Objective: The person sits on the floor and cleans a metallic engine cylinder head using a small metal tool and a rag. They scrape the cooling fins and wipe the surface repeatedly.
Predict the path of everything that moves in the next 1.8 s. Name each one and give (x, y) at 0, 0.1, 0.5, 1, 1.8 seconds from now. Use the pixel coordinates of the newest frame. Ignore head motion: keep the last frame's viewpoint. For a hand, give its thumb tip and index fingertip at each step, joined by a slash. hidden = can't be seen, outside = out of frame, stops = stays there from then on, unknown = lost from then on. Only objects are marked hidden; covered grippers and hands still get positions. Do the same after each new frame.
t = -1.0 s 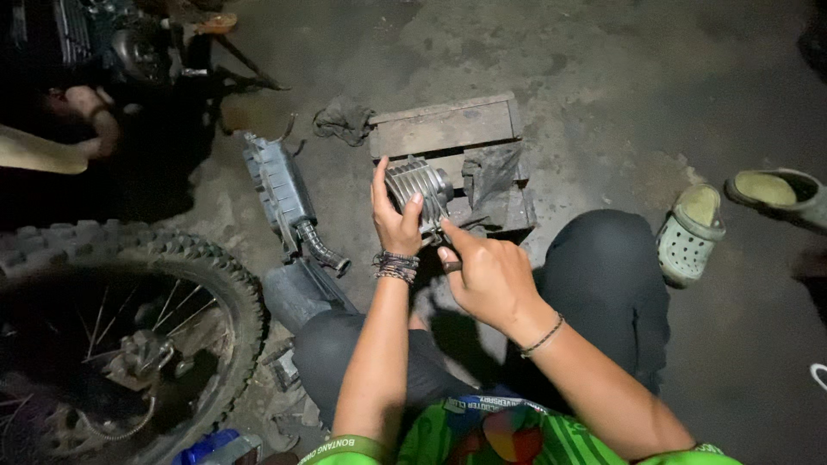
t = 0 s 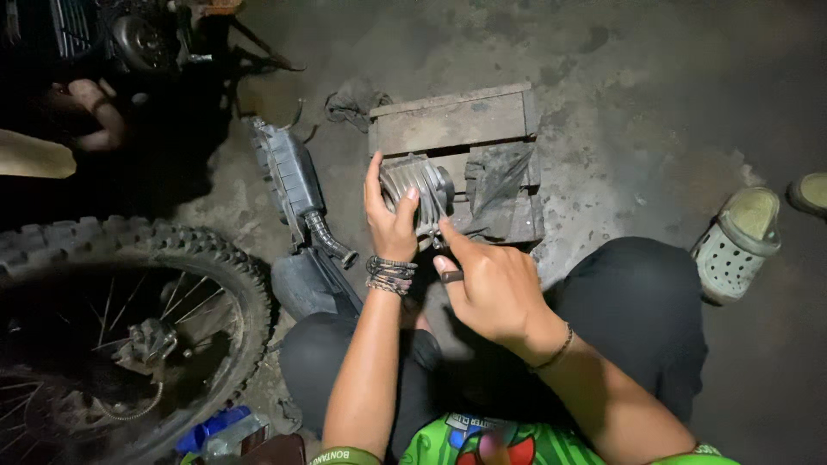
small metal scraping tool: (439, 213) (439, 216) (443, 215) (463, 210) (454, 225)
left hand: (413, 189)/(376, 151) (414, 189)/(379, 151) (418, 193)/(382, 151) (428, 195)/(388, 151) (421, 195)/(384, 152)
right hand: (443, 262)/(445, 226) (442, 264)/(444, 226) (448, 267)/(446, 229) (466, 258)/(468, 221) (464, 275)/(463, 243)

